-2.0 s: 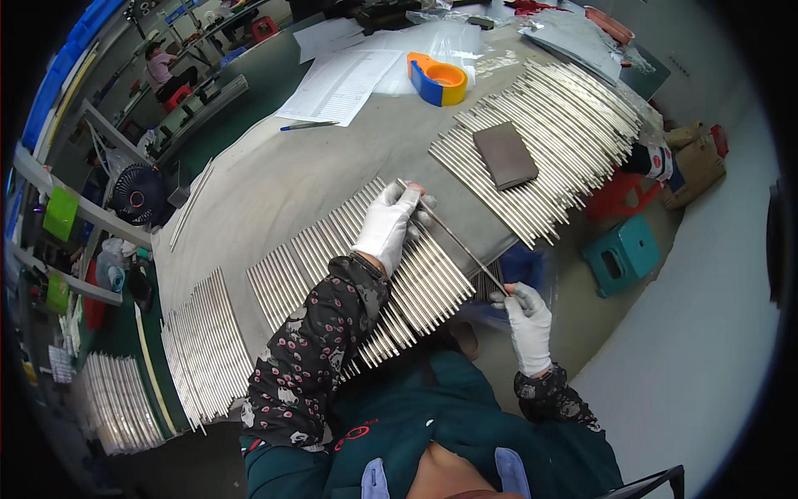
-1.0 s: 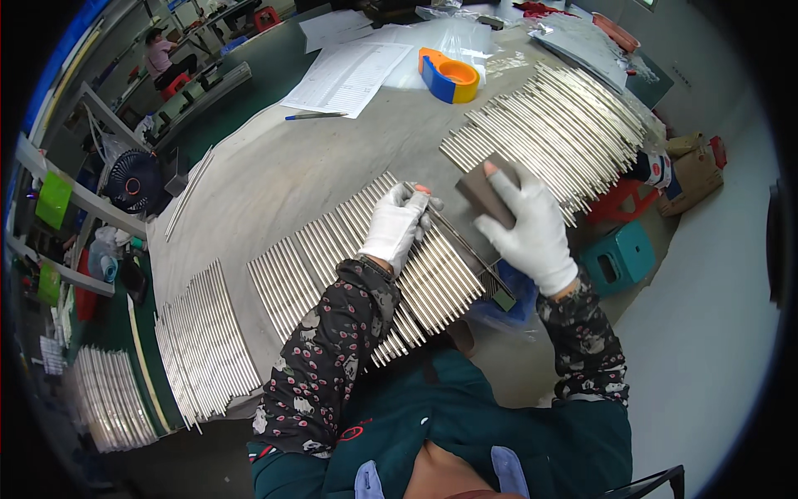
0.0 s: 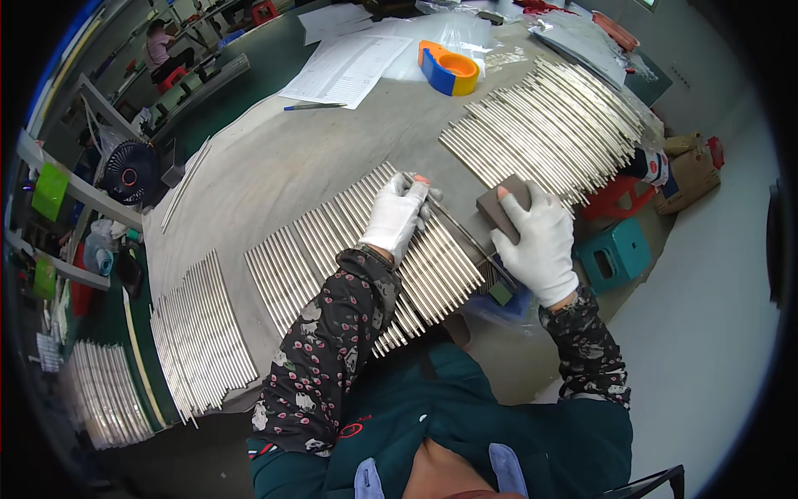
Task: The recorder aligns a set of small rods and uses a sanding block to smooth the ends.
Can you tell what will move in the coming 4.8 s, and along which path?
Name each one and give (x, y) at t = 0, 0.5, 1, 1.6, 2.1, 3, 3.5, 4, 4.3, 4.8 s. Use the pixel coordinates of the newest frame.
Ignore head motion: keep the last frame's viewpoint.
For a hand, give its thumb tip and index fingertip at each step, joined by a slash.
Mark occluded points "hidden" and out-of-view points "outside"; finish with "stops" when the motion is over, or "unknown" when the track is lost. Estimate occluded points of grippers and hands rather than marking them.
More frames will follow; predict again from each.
brown sanding block: (506, 208) (509, 212) (448, 221) (460, 198) (469, 204) (504, 244) (503, 241) (528, 236) stops
single thin metal rod: (464, 233) (461, 234) (424, 197) (442, 220) (443, 221) (436, 226) (435, 224) (438, 220) stops
set of thin metal rods: (372, 264) (372, 264) (372, 264) (372, 264) (372, 264) (356, 268) stops
left hand: (423, 180)/(425, 181) (423, 181)/(425, 183) (414, 177)/(417, 175) (416, 180)/(418, 178) (417, 178)/(415, 175) (446, 307)/(452, 251) (426, 328)/(435, 268) (484, 336)/(497, 287) (490, 330)/(505, 282) (485, 335)/(499, 286)
right hand: (498, 231)/(506, 190) (503, 240)/(509, 196) (451, 249)/(449, 203) (459, 225)/(458, 184) (463, 229)/(464, 184) (501, 275)/(502, 226) (501, 273)/(500, 218) (524, 263)/(528, 210) stops

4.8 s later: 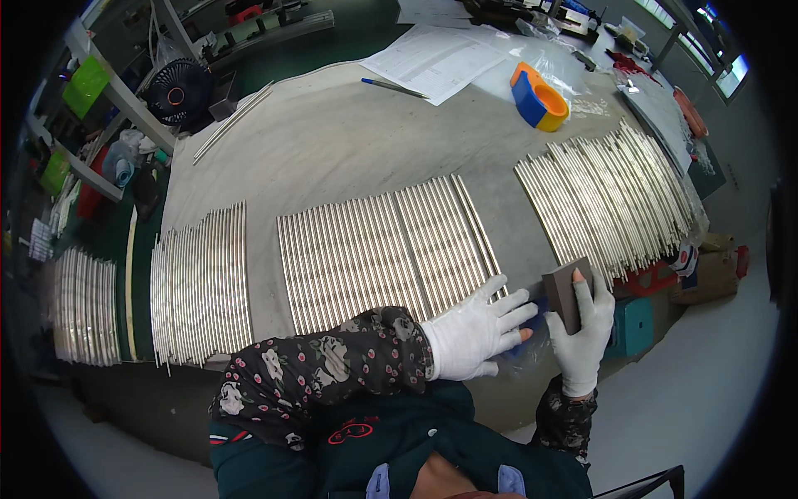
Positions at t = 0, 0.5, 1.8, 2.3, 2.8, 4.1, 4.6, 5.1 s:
brown sanding block: (569, 294) (563, 285) (467, 176) (487, 170) (497, 168) (491, 163) (533, 212) (538, 213)
left hand: (493, 372)/(523, 330) (501, 364)/(531, 322) (501, 288)/(505, 261) (502, 286)/(511, 253) (502, 293)/(510, 254) (493, 294)/(501, 257) (496, 287)/(507, 247) (401, 356)/(432, 312)
right hand: (555, 316)/(579, 273) (551, 309)/(573, 263) (463, 198)/(470, 165) (487, 194)/(498, 167) (489, 190)/(500, 163) (486, 186)/(491, 150) (534, 226)/(539, 190) (541, 223)/(543, 193)

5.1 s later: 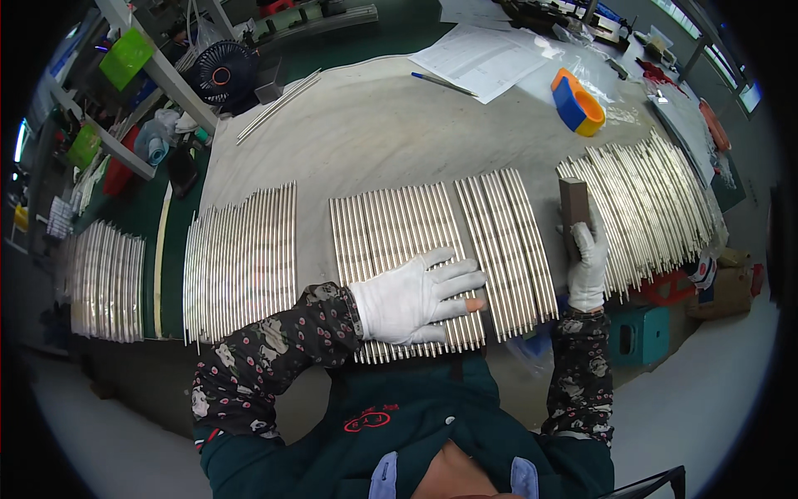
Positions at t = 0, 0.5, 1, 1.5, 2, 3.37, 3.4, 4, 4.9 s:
brown sanding block: (575, 212) (568, 208) (505, 171) (429, 197) (583, 212) (577, 213) stops
left hand: (442, 342)/(476, 299) (470, 337)/(499, 297) (482, 338)/(511, 298) (478, 335)/(497, 298) (451, 381)/(486, 330) (437, 373)/(456, 322) (435, 373)/(455, 323) (437, 373)/(455, 320) (434, 374)/(449, 320)
right hand: (578, 221)/(580, 194) (569, 215)/(573, 191) (504, 187)/(515, 157) (446, 220)/(445, 182) (585, 217)/(583, 195) (577, 222)/(581, 193) stops

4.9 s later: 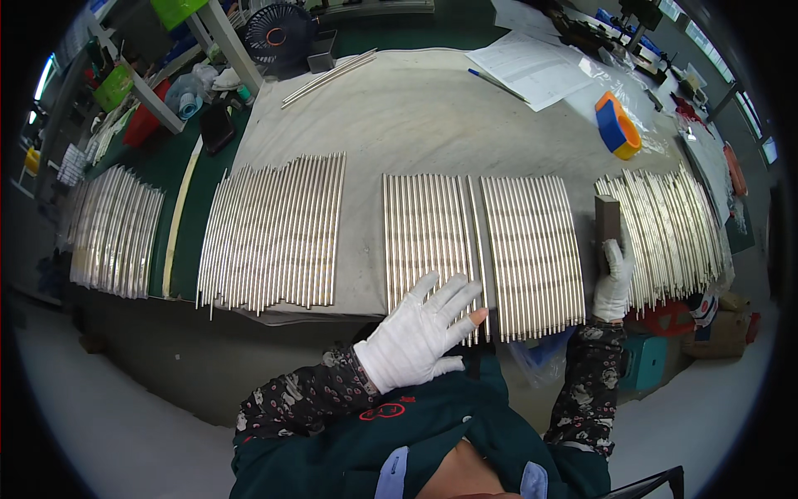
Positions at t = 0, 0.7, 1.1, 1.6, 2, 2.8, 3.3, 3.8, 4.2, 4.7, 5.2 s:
brown sanding block: (607, 227) (608, 227) (606, 227) (603, 226) (602, 227) (613, 202) (615, 214) stops
set of thin metal rods: (481, 258) (483, 258) (484, 258) (482, 256) (483, 256) (497, 252) (480, 259) (480, 257) (487, 257) stops
left hand: (458, 366)/(482, 313) (473, 355)/(494, 301) (471, 352)/(494, 299) (493, 344)/(502, 286) (513, 346)/(530, 296) (462, 337)/(488, 278) (449, 287)/(463, 234) (453, 286)/(465, 234) (466, 282)/(474, 232) (472, 280)/(482, 231) (473, 280)/(483, 230)
right hand: (609, 241)/(611, 215) (608, 242)/(612, 218) (606, 242)/(611, 217) (601, 241)/(608, 212) (598, 241)/(605, 210) (587, 210)/(615, 184) (512, 268)/(527, 218) (514, 269)/(526, 217) (520, 268)/(530, 216) (527, 268)/(538, 215) (540, 253)/(551, 214)

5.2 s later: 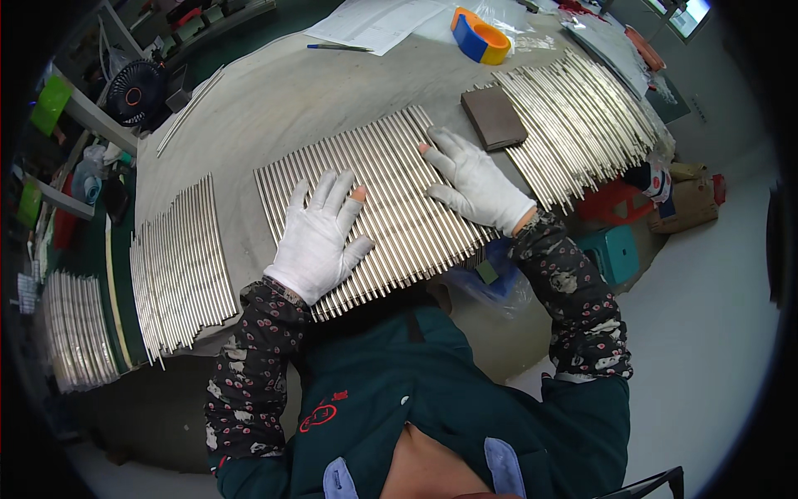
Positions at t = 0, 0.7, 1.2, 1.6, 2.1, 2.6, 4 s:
set of thin metal rods: (375, 211) (375, 212) (366, 212) (353, 220) (350, 228) (359, 245) (387, 239)
left hand: (367, 241)/(357, 190) (372, 239)/(360, 188) (369, 240)/(356, 188) (336, 257)/(327, 205) (308, 185)/(286, 155) (325, 213)/(295, 170) (422, 267)/(479, 250)
right hand: (427, 189)/(425, 146) (426, 192)/(427, 146) (421, 200)/(417, 150) (359, 258)/(346, 194) (337, 183)/(345, 132) (349, 204)/(353, 152) (441, 292)/(415, 276)

